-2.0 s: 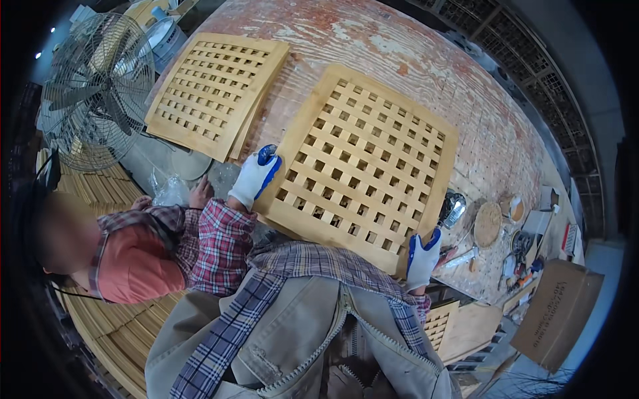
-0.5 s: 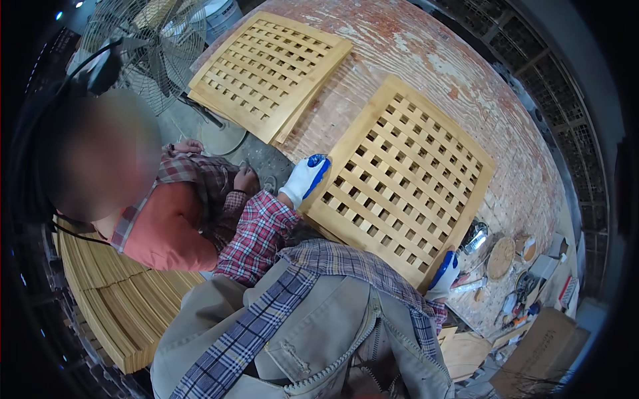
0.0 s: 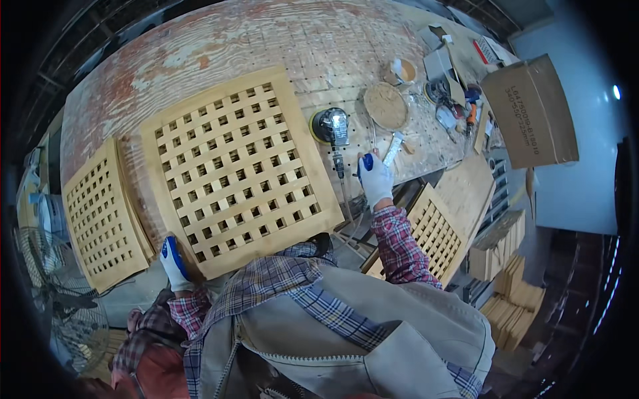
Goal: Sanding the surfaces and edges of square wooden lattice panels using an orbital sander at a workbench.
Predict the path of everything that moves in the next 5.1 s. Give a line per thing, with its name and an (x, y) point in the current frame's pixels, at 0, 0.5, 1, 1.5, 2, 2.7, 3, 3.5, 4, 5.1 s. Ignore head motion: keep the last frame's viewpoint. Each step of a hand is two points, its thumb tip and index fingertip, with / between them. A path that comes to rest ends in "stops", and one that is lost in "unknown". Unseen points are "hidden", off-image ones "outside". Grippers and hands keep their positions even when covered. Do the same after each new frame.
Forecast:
square wooden lattice panel: (238, 172) (237, 174) (232, 154) stops
square wooden lattice panel: (100, 217) (100, 217) (100, 217) (103, 237) (110, 230) (107, 226) (108, 229) (106, 231) stops
flat metal scraper blade: (393, 150) (346, 162) (267, 185) (162, 218) (187, 221) (171, 238) (165, 264) (164, 263) (164, 262) (158, 257)
left hand: (179, 240)/(179, 245) (184, 239)/(183, 244) (189, 240)/(172, 235) (139, 278)/(134, 278) (147, 285)/(151, 286) (154, 266)/(162, 265) stops
right hand: (357, 158)/(362, 158) (389, 149)/(395, 149) (368, 131)/(363, 129) (166, 238)/(159, 217) (188, 234)/(187, 217) (172, 247)/(162, 231) (173, 271)/(161, 260) (176, 273)/(162, 261) (174, 271)/(161, 259) (165, 268)/(156, 254)

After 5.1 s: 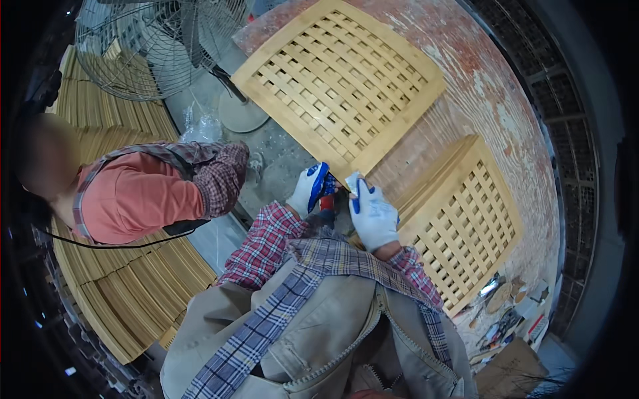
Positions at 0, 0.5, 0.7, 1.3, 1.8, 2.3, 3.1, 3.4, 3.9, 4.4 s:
square wooden lattice panel: (461, 221) (461, 221) (461, 221) (461, 221) (461, 221) (461, 221) (461, 221) (461, 221) (456, 230) (447, 220)
square wooden lattice panel: (337, 88) (343, 81) (349, 75) (348, 75) (350, 76) (345, 75) (341, 69) (347, 76) (355, 81) (355, 81)
flat metal scraper blade: (354, 183) (407, 156) (436, 123) (427, 85) (430, 83) (426, 77) (474, 228) (473, 226) (492, 280) (472, 279)
left hand: (324, 163)/(331, 172) (305, 144)/(298, 142) (356, 103)/(346, 81) (362, 101)/(355, 76) (363, 99)/(356, 76) (360, 100)/(352, 76) (376, 121)/(370, 96) (386, 156)/(389, 131) (403, 205)/(404, 178) (405, 200)/(397, 172)
right hand: (353, 200)/(361, 182) (400, 172)/(411, 159) (433, 137)/(441, 127) (427, 94)/(430, 90) (433, 93)/(433, 89) (432, 89)/(432, 89) (473, 224)/(473, 219) (470, 227)/(470, 220) (489, 283)/(493, 280) (469, 278)/(467, 279)

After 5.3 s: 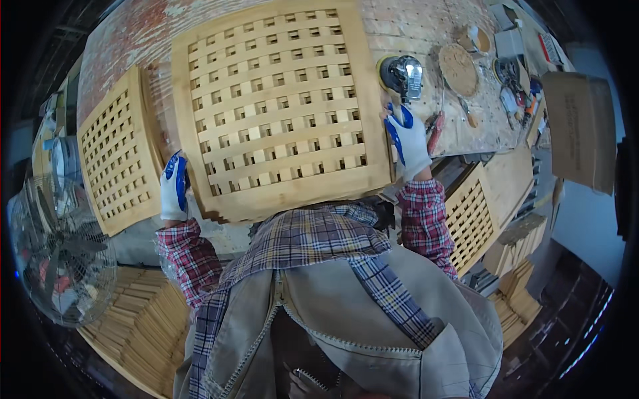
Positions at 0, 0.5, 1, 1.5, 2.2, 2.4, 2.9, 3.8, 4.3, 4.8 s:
square wooden lattice panel: (275, 105) (285, 106) (282, 96) (283, 97) (264, 100) (265, 97) (259, 74) (267, 18) (262, 34) (261, 69)
flat metal scraper blade: (394, 105) (405, 110) (405, 106) (401, 113) (377, 111) (378, 110) (410, 89) (465, 68) (503, 66) (315, 163)
left hand: (185, 160)/(186, 153) (186, 165)/(195, 161) (186, 163)/(191, 153) (198, 175)/(196, 158) (186, 182)/(181, 163) (174, 183)/(165, 164) (163, 180)/(164, 168) (158, 133)/(163, 123) (78, 79)/(105, 34) (153, 94)/(165, 83)
right hand: (388, 114)/(390, 109) (399, 124)/(401, 112) (398, 121)/(402, 112) (392, 124)/(401, 113) (379, 119)/(384, 110) (377, 119)/(381, 109) (399, 97)/(394, 99) (440, 67)/(435, 64) (471, 62)/(485, 46) (331, 166)/(322, 148)

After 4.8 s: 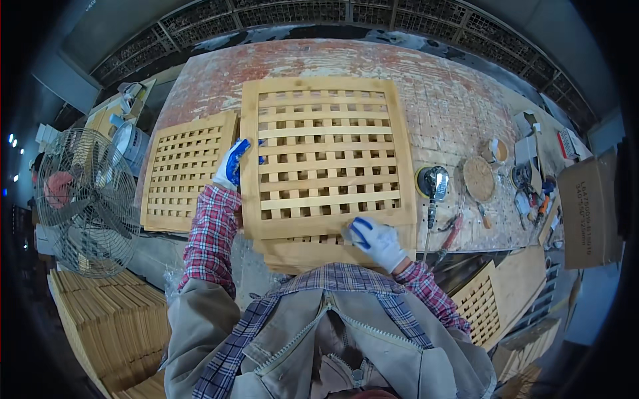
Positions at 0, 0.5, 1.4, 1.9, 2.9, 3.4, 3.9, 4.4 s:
square wooden lattice panel: (326, 155) (329, 151) (328, 154) (330, 155) (332, 157) (333, 155) (320, 161) (314, 179)
flat metal scraper blade: (350, 232) (434, 181) (438, 178) (436, 178) (433, 179) (433, 177) (420, 134) (384, 163)
left hand: (244, 140)/(252, 137) (241, 154)/(249, 148) (240, 150)/(252, 144) (242, 146)/(252, 140) (241, 150)/(251, 145) (239, 150)/(250, 145) (236, 195)/(248, 186) (247, 209)/(258, 204)
right hand: (362, 238)/(358, 221) (425, 183)/(423, 183) (426, 179)/(424, 184) unknown

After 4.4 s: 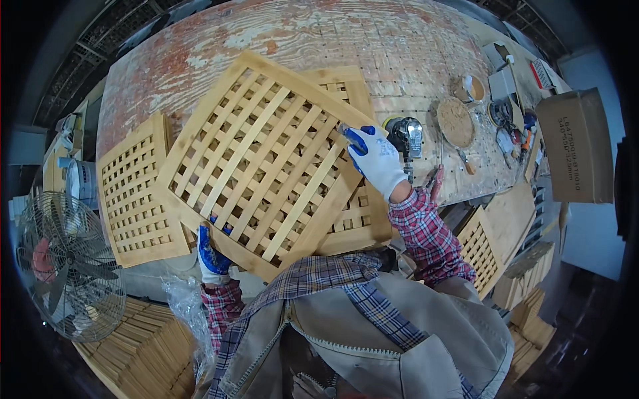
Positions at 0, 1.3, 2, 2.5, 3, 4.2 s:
square wooden lattice panel: (266, 165) (264, 166) (264, 166) (255, 169) (242, 165) (277, 176)
flat metal scraper blade: (342, 130) (335, 131) (335, 128) (408, 102) (406, 96) hidden
left hand: (203, 225)/(213, 213) (205, 227)/(215, 214) (205, 225)/(214, 216) (206, 225)/(217, 216) (206, 234)/(216, 224) (199, 208)/(218, 192)
right hand: (350, 147)/(350, 131) (340, 146)/(344, 136) (343, 145)/(341, 133) (413, 108)/(410, 105) (411, 95)/(410, 95) (421, 168)/(418, 172)

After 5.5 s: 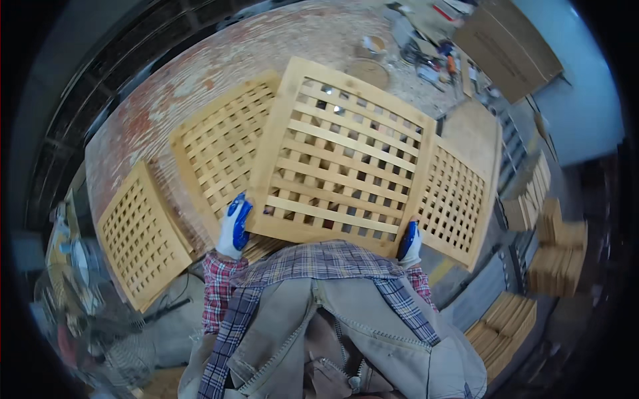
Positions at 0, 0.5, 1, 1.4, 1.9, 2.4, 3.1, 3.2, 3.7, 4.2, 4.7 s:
square wooden lattice panel: (341, 158) (402, 166) (434, 203) (447, 194) (449, 183) (441, 183) stops
square wooden lattice panel: (235, 155) (235, 155) (235, 155) (235, 155) (246, 158) (243, 156) (237, 163) (233, 161) (218, 157) (217, 158) (220, 163)
left hand: (250, 216)/(249, 201) (305, 179)/(309, 168) (366, 198)/(367, 197) (385, 215)/(385, 214) (331, 182)/(329, 176) (223, 211)/(206, 205) (187, 222)/(191, 223) (183, 226)/(188, 226) (180, 240)/(188, 239) (182, 245)/(193, 247) (189, 249)/(199, 250)
right hand: (415, 217)/(400, 215) (434, 239)/(419, 243) (456, 261)/(443, 270) (482, 236)/(485, 241) (406, 196)/(413, 186) (320, 158)/(324, 146) (310, 167)/(319, 148) (309, 166)/(319, 148) (309, 154)/(319, 139) stops

